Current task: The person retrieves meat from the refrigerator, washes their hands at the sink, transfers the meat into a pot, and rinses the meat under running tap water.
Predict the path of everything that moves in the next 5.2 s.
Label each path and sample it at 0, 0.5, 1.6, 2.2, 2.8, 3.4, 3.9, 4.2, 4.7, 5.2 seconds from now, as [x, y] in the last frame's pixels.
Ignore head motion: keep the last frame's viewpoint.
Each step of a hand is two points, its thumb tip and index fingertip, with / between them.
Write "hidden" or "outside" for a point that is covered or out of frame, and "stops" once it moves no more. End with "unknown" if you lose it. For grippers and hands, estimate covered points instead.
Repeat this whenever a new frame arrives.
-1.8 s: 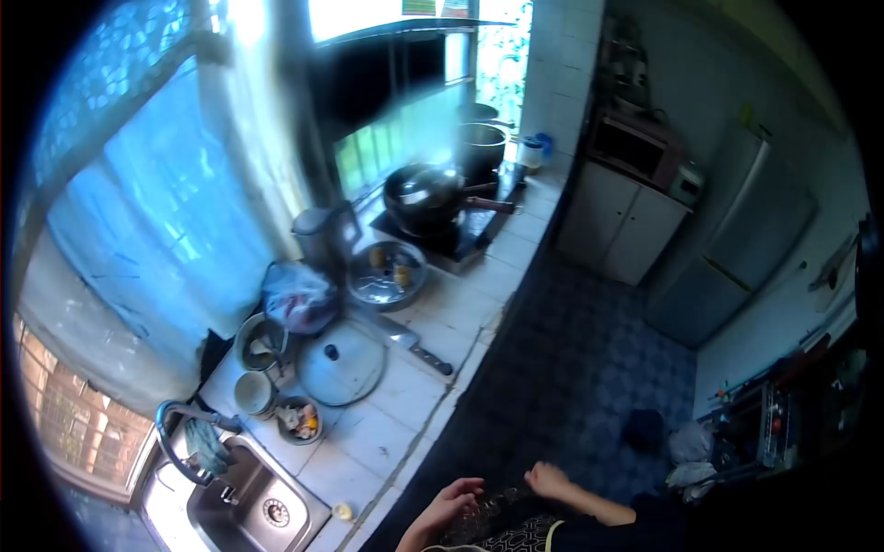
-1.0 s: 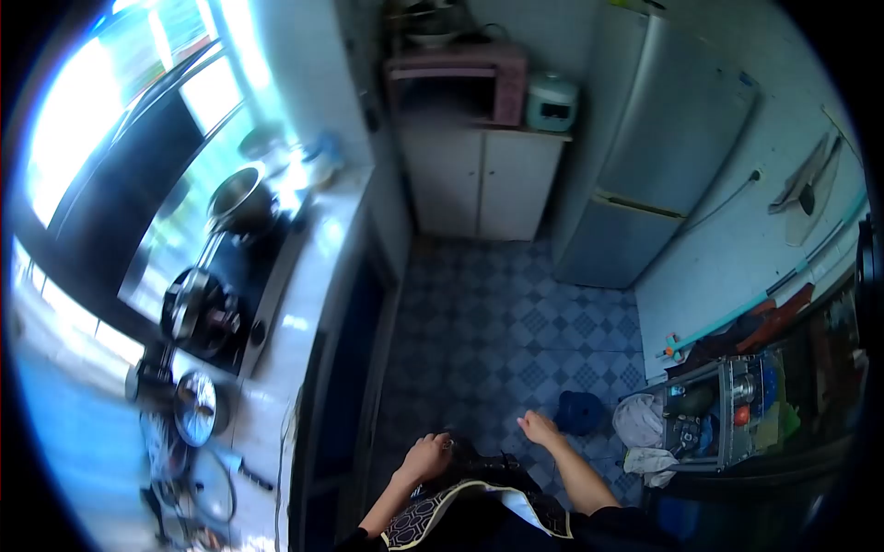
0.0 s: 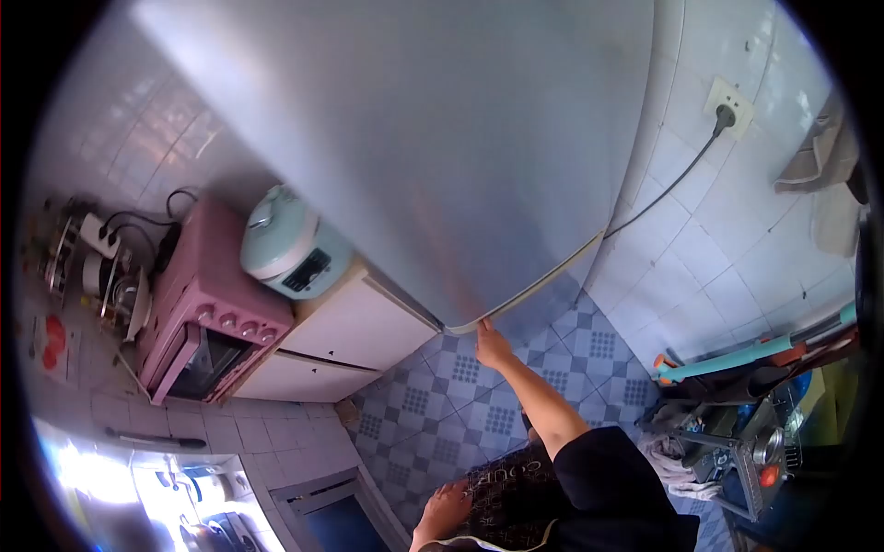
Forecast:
grey freezer door: [532, 301] [570, 321] [640, 303] stops
translucent freezer drawer with yellow food: hidden hidden [558, 272] [572, 283] [578, 284] [567, 270] [567, 262] stops
translucent freezer drawer with pink meat: hidden hidden [524, 296] [524, 296] [524, 296] [524, 296] [515, 290] [521, 298] [544, 320] [546, 321]
left hand: [470, 497]/[466, 481] [483, 415]/[488, 399] [516, 330]/[521, 312] [517, 320]/[522, 309] [511, 320]/[518, 315] [534, 340]/[538, 329] [521, 332]/[523, 321] [516, 325]/[520, 314] [524, 333]/[528, 312] [507, 323]/[500, 310]
right hand: [482, 344]/[480, 322] [564, 405]/[571, 378] [525, 277]/[513, 279] [556, 319]/[543, 317] [559, 317]/[547, 316] [532, 287]/[522, 293] [527, 294]/[514, 296] [535, 302]/[523, 303] [558, 333]/[545, 330] [558, 334]/[550, 338]

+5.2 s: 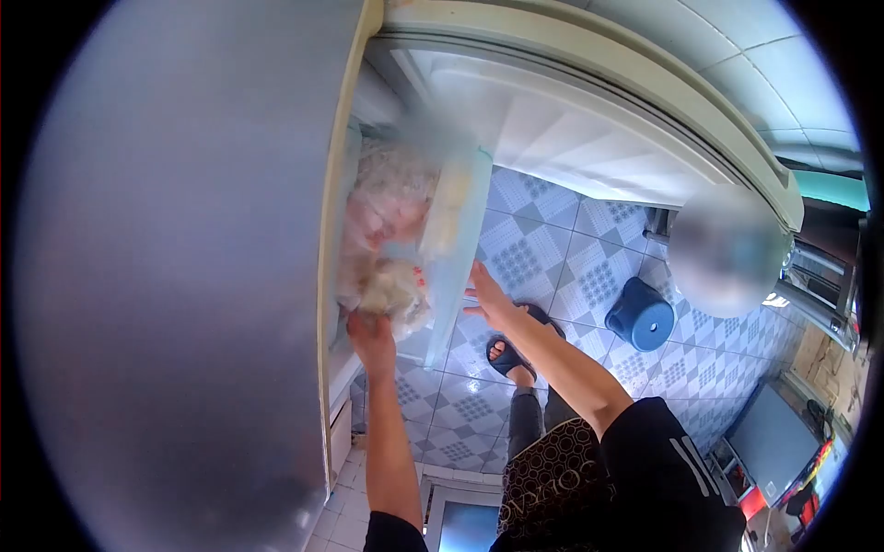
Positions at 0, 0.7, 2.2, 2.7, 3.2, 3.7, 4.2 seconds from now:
small clear bag of frozen food: [389, 293] [448, 487] outside outside outside outside outside
left hand: [386, 318]/[360, 305] [439, 511]/[434, 490] outside outside outside outside outside
right hand: [474, 260]/[468, 262] [407, 412]/[403, 405] outside outside outside outside outside

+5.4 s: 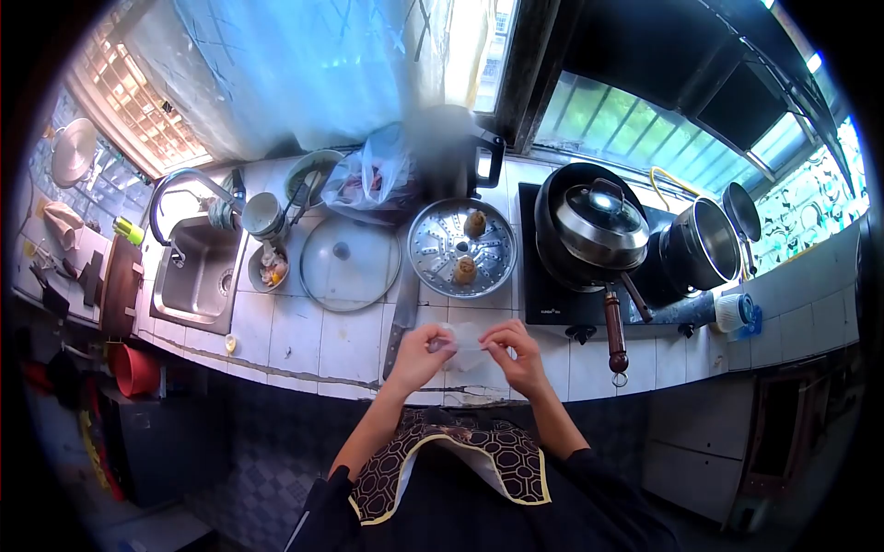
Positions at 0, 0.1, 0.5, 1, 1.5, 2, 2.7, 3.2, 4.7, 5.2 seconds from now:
small clear bag of frozen food: [466, 352] [463, 351] [449, 356] [443, 357] [450, 367] [449, 364] [450, 346] [451, 336] outside outside
small brown dumpling: [464, 270] [464, 270] [464, 270] [464, 270] [463, 266] [483, 257] [442, 345] [440, 335] hidden hidden
left hand: [453, 348]/[449, 343] [441, 352]/[438, 351] [418, 322]/[421, 318] [402, 325]/[408, 320] [419, 328]/[426, 330] [420, 326]/[425, 328] [419, 322]/[424, 322] [421, 317]/[428, 317] outside outside
right hand: [489, 346]/[488, 348] [497, 353]/[493, 357] [468, 349]/[482, 354] [478, 392]/[463, 367] [458, 274]/[465, 249] [478, 260]/[478, 243] [477, 259]/[479, 244] [478, 220]/[493, 203] outside outside

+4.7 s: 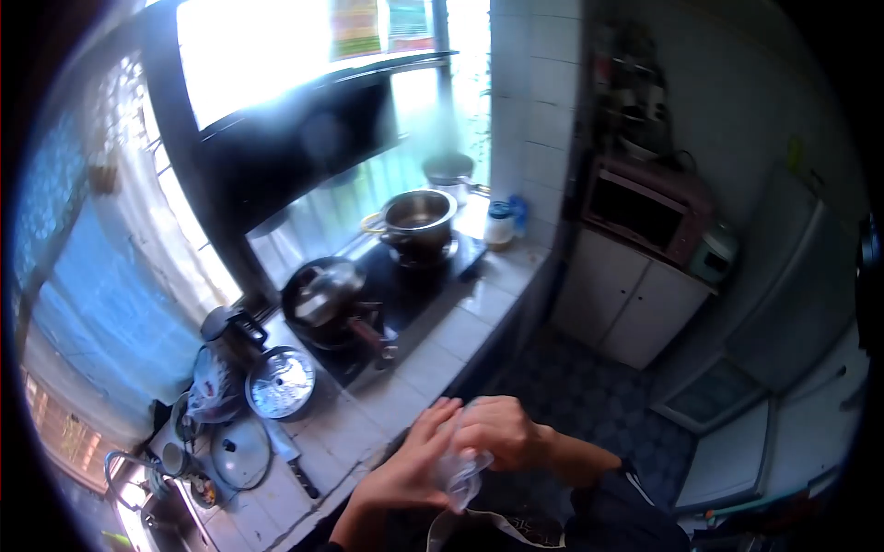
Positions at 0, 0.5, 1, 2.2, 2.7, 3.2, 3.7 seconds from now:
small clear bag of frozen food: [460, 469] [681, 395] [734, 353] [744, 378] [716, 407] [704, 391] [728, 389]
left hand: [465, 486]/[462, 432] [681, 381]/[678, 378] [726, 327]/[730, 326] [736, 371]/[736, 372] [716, 394]/[714, 398] [708, 380]/[705, 383] [729, 377]/[728, 377]
right hand: [457, 454]/[464, 444] [720, 333]/[720, 336] [708, 335]/[702, 332] [744, 368]/[747, 362] [726, 394]/[725, 394] [712, 398]/[703, 396] [713, 418]/[706, 413]

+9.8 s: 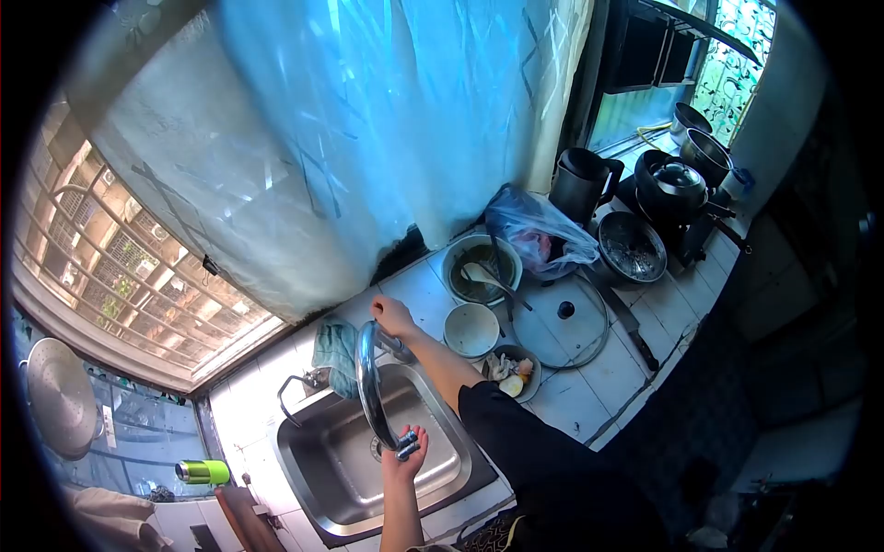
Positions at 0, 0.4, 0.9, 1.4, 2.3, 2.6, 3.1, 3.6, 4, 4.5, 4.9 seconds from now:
left hand: [395, 433]/[406, 426] [394, 431]/[406, 427] [385, 442]/[401, 433] [386, 447]/[392, 436] [409, 438]/[412, 440] [400, 448]/[401, 446] [402, 462]/[396, 462] [432, 483]/[433, 477] [503, 445]/[484, 439] [580, 439]/[560, 438] [583, 423]/[565, 421]
right hand: [374, 308]/[374, 306] [390, 443]/[391, 437] [385, 450]/[393, 443] [390, 449]/[395, 448] [404, 381]/[406, 379] [376, 306]/[379, 297] [408, 405]/[411, 402] [572, 452]/[572, 450] [628, 281]/[621, 276] [539, 248]/[529, 240] [536, 260]/[525, 236]

